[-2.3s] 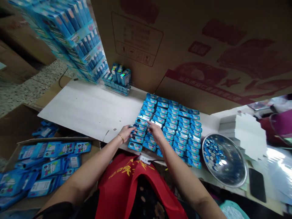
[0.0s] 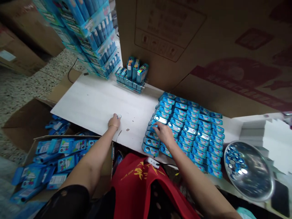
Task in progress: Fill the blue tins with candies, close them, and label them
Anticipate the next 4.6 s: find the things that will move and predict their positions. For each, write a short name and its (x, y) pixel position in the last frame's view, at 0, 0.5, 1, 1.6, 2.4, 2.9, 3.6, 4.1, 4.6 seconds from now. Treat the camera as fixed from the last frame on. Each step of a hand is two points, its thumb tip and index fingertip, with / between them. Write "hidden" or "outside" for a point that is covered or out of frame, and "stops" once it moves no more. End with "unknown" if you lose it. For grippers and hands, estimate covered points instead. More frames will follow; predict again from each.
steel bowl of round blue caps: (249, 171) (249, 171) (249, 171) (249, 171) (249, 171) (249, 171) (249, 171) (249, 171) (253, 166)
handful of round blue caps: hidden (121, 127) (122, 145) (135, 142) (131, 144) (137, 142) (134, 146) (231, 171) hidden
small round cap: hidden (132, 111) (154, 121) hidden hidden hidden hidden hidden hidden
left hand: (120, 118)/(117, 116) (124, 123)/(124, 124) (126, 138)/(126, 138) (138, 138)/(140, 135) (136, 139)/(137, 134) (139, 142)/(141, 133) (139, 139)/(141, 136) (237, 161)/(244, 165) (271, 189)/(263, 182)
right hand: (154, 127)/(154, 124) (135, 118)/(132, 113) (152, 120)/(149, 118) (152, 133)/(153, 127) (151, 140)/(151, 136) (144, 139)/(142, 137) (148, 146)/(148, 140) (233, 175)/(229, 167) (263, 193)/(256, 188)

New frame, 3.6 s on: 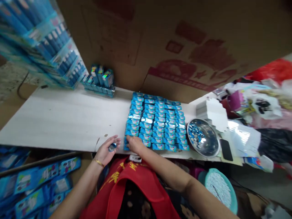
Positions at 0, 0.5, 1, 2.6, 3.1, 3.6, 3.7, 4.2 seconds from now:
handful of round blue caps: (112, 147) (189, 140) hidden hidden hidden hidden hidden hidden
holographic sticker sheet: (243, 136) (243, 136) (243, 136) (243, 136) (245, 134) (250, 134) (248, 135) (270, 131)
left hand: (116, 139)/(118, 135) (191, 132)/(195, 133) (216, 145)/(212, 142) unknown
right hand: (127, 143)/(127, 138) (191, 143)/(188, 138) (216, 151)/(213, 149) (232, 168)/(226, 164) (254, 141)/(267, 144) (258, 143)/(252, 141) (259, 142)/(253, 140) (287, 138)/(283, 136)

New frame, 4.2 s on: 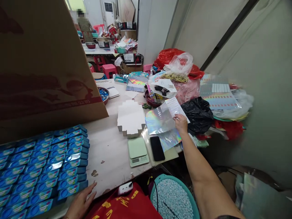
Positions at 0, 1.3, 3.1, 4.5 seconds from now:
holographic sticker sheet: (168, 116) (126, 155) (168, 139) outside
clear plastic film sheet: (160, 120) (109, 136) (114, 154) (123, 151)
left hand: (96, 191)/(98, 183) (92, 134)/(91, 136) (107, 146)/(104, 144) outside
right hand: (174, 118)/(172, 118) (135, 156)/(136, 156) (168, 140)/(166, 140) outside

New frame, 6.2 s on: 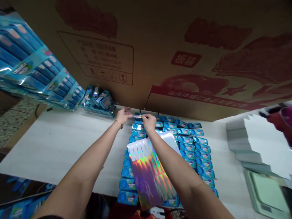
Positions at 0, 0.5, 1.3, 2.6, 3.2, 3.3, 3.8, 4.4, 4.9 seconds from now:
holographic sticker sheet: (155, 169) (155, 169) (156, 168) (158, 170) (158, 170) (158, 170) (158, 170) (160, 173) (158, 173)
holographic label strip: hidden hidden hidden (144, 133) (137, 120) (137, 120) (141, 121) stops
left hand: (133, 116)/(131, 110) (134, 114)/(133, 109) (143, 140)/(141, 140) (136, 132)/(138, 130) (133, 119)/(130, 115) (134, 119)/(131, 115) (140, 132)/(138, 130) (146, 144)/(145, 144) (136, 136)/(138, 133)
right hand: (143, 115)/(141, 116) (142, 114)/(142, 115) (150, 143)/(147, 139) (151, 132)/(151, 133) (144, 121)/(143, 122) (144, 121)/(142, 122) (151, 126)/(147, 123) (160, 149)/(157, 147) (150, 135)/(150, 136)

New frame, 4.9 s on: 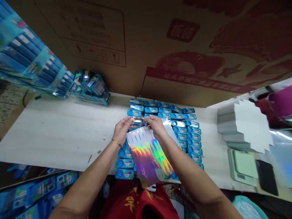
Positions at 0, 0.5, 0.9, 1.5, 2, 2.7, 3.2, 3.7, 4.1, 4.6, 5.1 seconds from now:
holographic label strip: (138, 120) (129, 112) (134, 113) stops
holographic label strip: hidden hidden hidden hidden hidden (141, 126) (127, 119) (131, 118) (136, 119) (137, 119) (132, 118)
left hand: (130, 120)/(132, 118) (126, 111)/(124, 108) (131, 115)/(131, 113) (146, 127)/(144, 125) (147, 127)/(144, 125) (134, 125)/(134, 121) (124, 116)/(123, 117) (127, 117)/(127, 117) (137, 122)/(136, 118) (138, 123)/(137, 120) (127, 117)/(128, 116)
right hand: (144, 118)/(144, 120) (135, 111)/(134, 113) (152, 113)/(149, 111) (156, 130)/(153, 127) (154, 127)/(151, 124) (146, 123)/(146, 126) (130, 119)/(131, 122) (135, 117)/(135, 120) (158, 118)/(155, 116) (147, 120)/(145, 119) (138, 118)/(137, 118)

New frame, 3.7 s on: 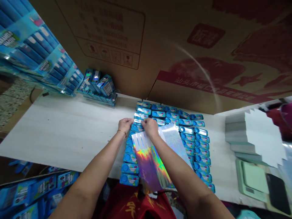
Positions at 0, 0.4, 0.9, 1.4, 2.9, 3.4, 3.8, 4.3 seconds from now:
holographic label strip: (138, 121) (144, 122) (145, 123) (139, 121) (139, 121) (137, 122) (139, 122) (141, 122)
left hand: (135, 119)/(134, 120) (145, 125)/(144, 121) (146, 127)/(144, 124) (134, 120)/(135, 118) (134, 121)/(134, 119) (134, 120)/(133, 118) (134, 120)/(133, 118) (158, 137)/(156, 131)
right hand: (142, 120)/(143, 123) (167, 123)/(164, 121) (155, 125)/(153, 123) (146, 121)/(144, 121) (146, 127)/(146, 127) (143, 127)/(139, 120) (148, 127)/(145, 124) (166, 131)/(161, 125)

